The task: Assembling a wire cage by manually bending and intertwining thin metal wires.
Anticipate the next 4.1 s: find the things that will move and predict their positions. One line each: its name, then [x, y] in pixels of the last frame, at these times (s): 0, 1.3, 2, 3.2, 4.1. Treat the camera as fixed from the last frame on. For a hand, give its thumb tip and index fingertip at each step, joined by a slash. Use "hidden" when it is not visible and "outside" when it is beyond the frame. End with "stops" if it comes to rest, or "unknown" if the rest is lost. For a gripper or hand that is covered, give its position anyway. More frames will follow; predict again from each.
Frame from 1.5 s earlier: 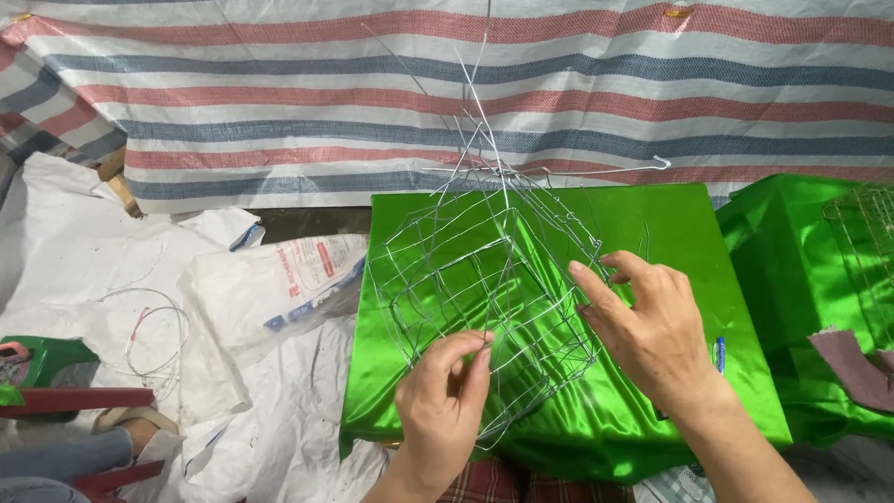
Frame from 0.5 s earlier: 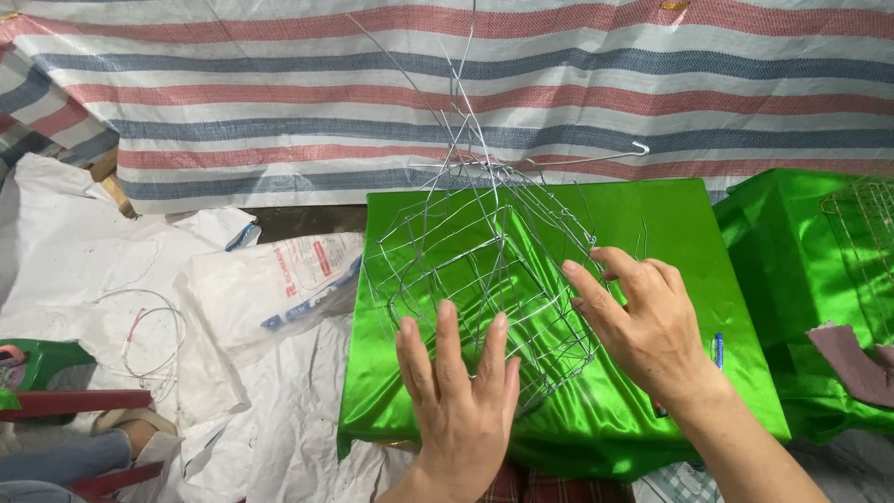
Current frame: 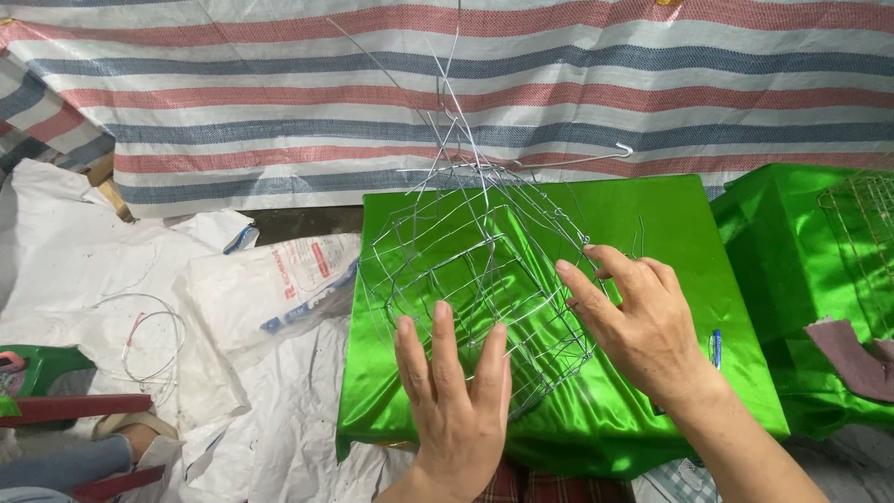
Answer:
left hand: [504, 345]/[501, 329] [504, 338]/[510, 319] [506, 339]/[514, 321] [482, 340]/[509, 318] [498, 337]/[507, 311]
right hand: [571, 291]/[563, 270] [537, 322]/[537, 300] [541, 340]/[553, 291] [528, 289]/[536, 284] [530, 274]/[536, 249]

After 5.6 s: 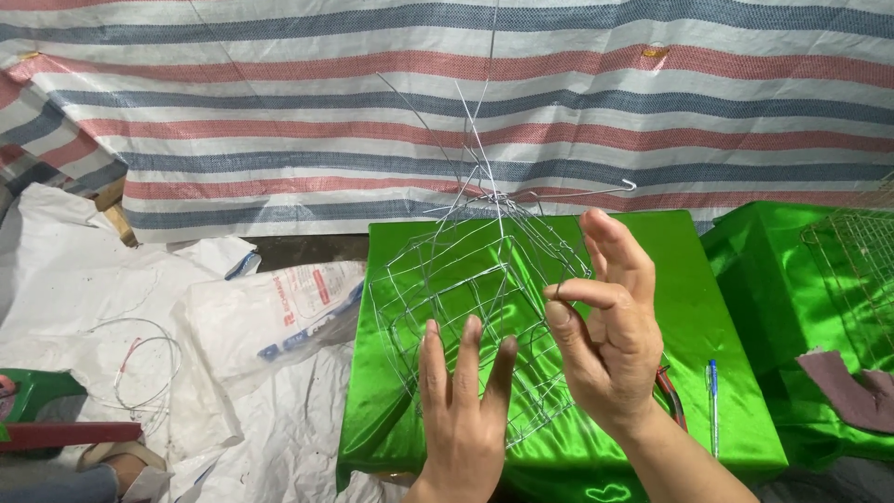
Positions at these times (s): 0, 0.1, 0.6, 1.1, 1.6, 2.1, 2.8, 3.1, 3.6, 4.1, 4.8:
silver wire cage with long protruding wire ends: [485, 310] [484, 310] [482, 310] [480, 312] [488, 307] [491, 302] [486, 300] [487, 300] [487, 302] [492, 309] [497, 329]
left hand: [493, 365]/[510, 346] [495, 365]/[510, 344] [494, 361]/[508, 332] [485, 362]/[506, 332] [513, 372]/[498, 339] [503, 380]/[457, 351] [497, 376]/[473, 354] [498, 376]/[474, 357] [500, 378]/[472, 355] [379, 362]/[347, 319] [444, 393]/[471, 379]
right hand: [553, 303]/[551, 294] [561, 301]/[561, 294] [551, 268]/[546, 254] [535, 270]/[534, 255] [615, 320]/[615, 306] [594, 330]/[602, 292] [573, 315]/[569, 280] [574, 313]/[568, 285] [575, 323]/[587, 281] [571, 411]/[616, 370] [587, 393]/[612, 359]

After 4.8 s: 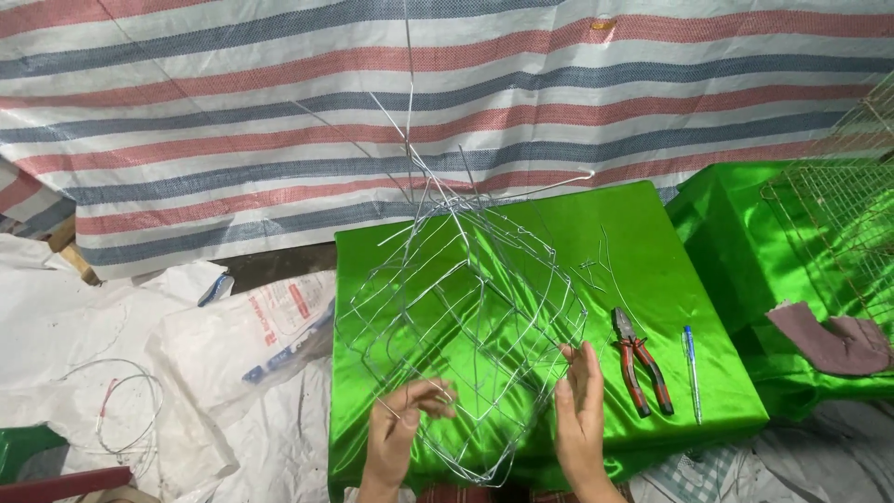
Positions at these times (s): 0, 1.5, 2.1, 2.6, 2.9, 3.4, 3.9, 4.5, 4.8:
silver wire cage with long protruding wire ends: [465, 328] [469, 345] [459, 345] [460, 349] [459, 351] [456, 343] [470, 337] [478, 308] [472, 306]
left hand: [416, 403]/[445, 382] [544, 471]/[550, 434] outside/[477, 449] outside/[341, 492] [361, 501]/[365, 480] [413, 478]/[355, 407] [406, 458]/[370, 387] [395, 395]/[375, 334] [374, 352]/[373, 308]
right hand: [562, 380]/[585, 342] [568, 293]/[546, 273] [589, 394]/[560, 345] [570, 400]/[564, 345] [567, 405]/[563, 349] [571, 392]/[567, 339] [577, 394]/[566, 354] [571, 389]/[572, 353] [532, 418]/[547, 368]

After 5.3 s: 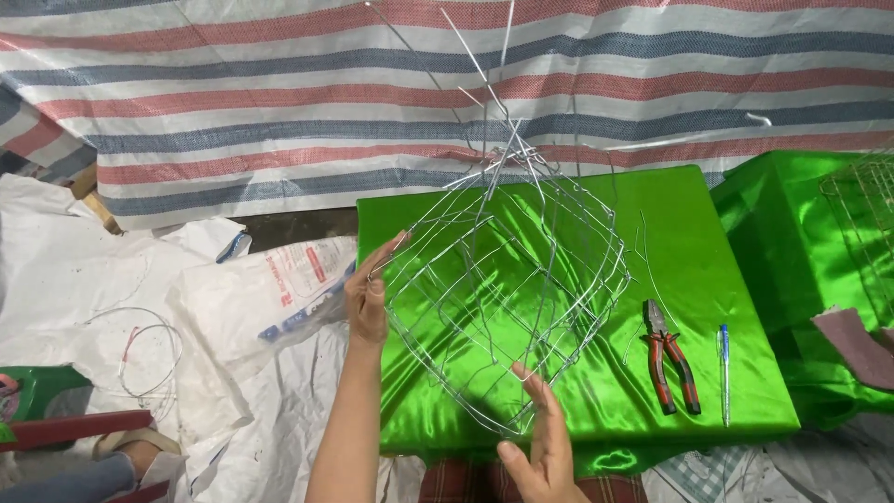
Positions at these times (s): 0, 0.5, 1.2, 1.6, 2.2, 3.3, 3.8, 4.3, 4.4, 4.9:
left hand: [375, 281]/[393, 240] [390, 232]/[411, 212] [377, 239]/[383, 224] [372, 285]/[365, 264] [387, 373]/[361, 335] [510, 353]/[439, 308] [504, 338]/[447, 304] [508, 339]/[460, 304] [508, 341]/[454, 307] [549, 331]/[527, 304]
right hand: [503, 444]/[536, 375] [463, 457]/[493, 377] [468, 464]/[493, 385] [488, 486]/[508, 398] [694, 375]/[718, 339] [627, 305]/[628, 259] [639, 319]/[653, 271] [577, 334]/[613, 281] [577, 327]/[608, 274] [571, 316]/[598, 255]

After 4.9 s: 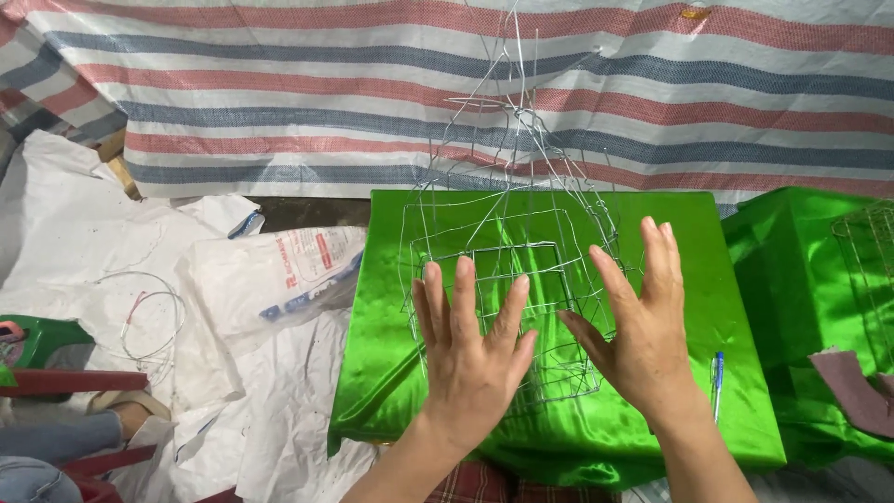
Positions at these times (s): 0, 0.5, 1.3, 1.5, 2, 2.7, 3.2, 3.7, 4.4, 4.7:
silver wire cage with long protruding wire ends: [506, 270] [515, 269] [516, 279] [517, 281] [512, 282] [514, 280] [498, 281] [492, 291] [493, 295] [488, 285]
left hand: [540, 323]/[519, 286] [545, 316]/[528, 278] [539, 318]/[520, 289] [543, 322]/[523, 286] [460, 346]/[384, 284] [415, 319]/[421, 280] [466, 402]/[435, 337] [513, 441]/[466, 362] [530, 448]/[500, 381] [510, 426]/[483, 365]
right hand: [563, 311]/[594, 251] [567, 307]/[589, 252] [571, 312]/[589, 261] [569, 312]/[591, 260] [593, 340]/[656, 277] [618, 342]/[637, 306] [645, 279]/[624, 245] [627, 256]/[600, 232] [609, 245]/[579, 227] [612, 245]/[585, 226]

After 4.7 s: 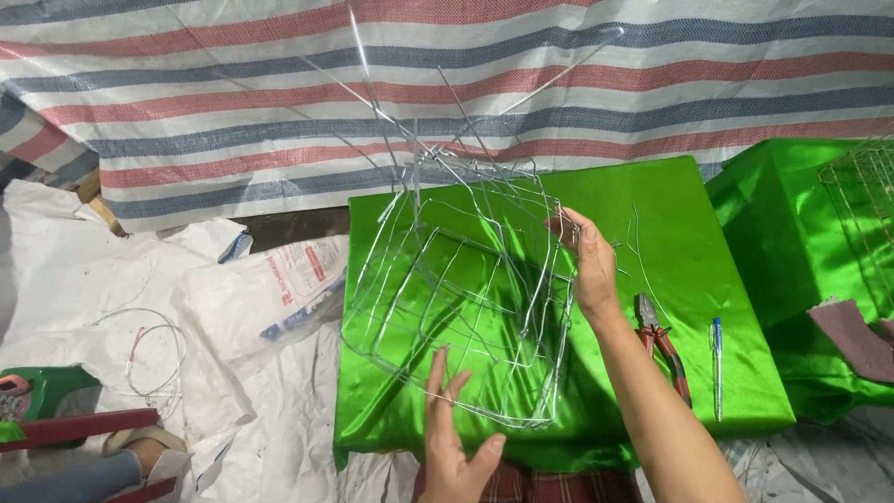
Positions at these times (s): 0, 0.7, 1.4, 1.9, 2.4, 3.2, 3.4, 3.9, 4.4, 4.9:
silver wire cage with long protruding wire ends: [465, 289] [469, 259] [480, 255] [476, 260] [480, 260] [463, 278] [466, 281] [472, 285] [464, 285] [464, 287]
left hand: [501, 434]/[470, 373] [376, 354]/[387, 299] [367, 310]/[379, 273] [376, 322]/[370, 280] [386, 355]/[342, 301] [419, 280]/[403, 230] [430, 281]/[418, 232] [455, 292]/[442, 242] [453, 295]/[440, 240] [457, 296]/[445, 232]
right hand: [589, 230]/[562, 213] [620, 290]/[600, 256] [618, 329]/[604, 295] [608, 330]/[603, 298] [610, 330]/[604, 300] [625, 321]/[626, 288] [645, 316]/[648, 274] [520, 224]/[519, 197] [471, 172]/[478, 174] [475, 166]/[490, 177]

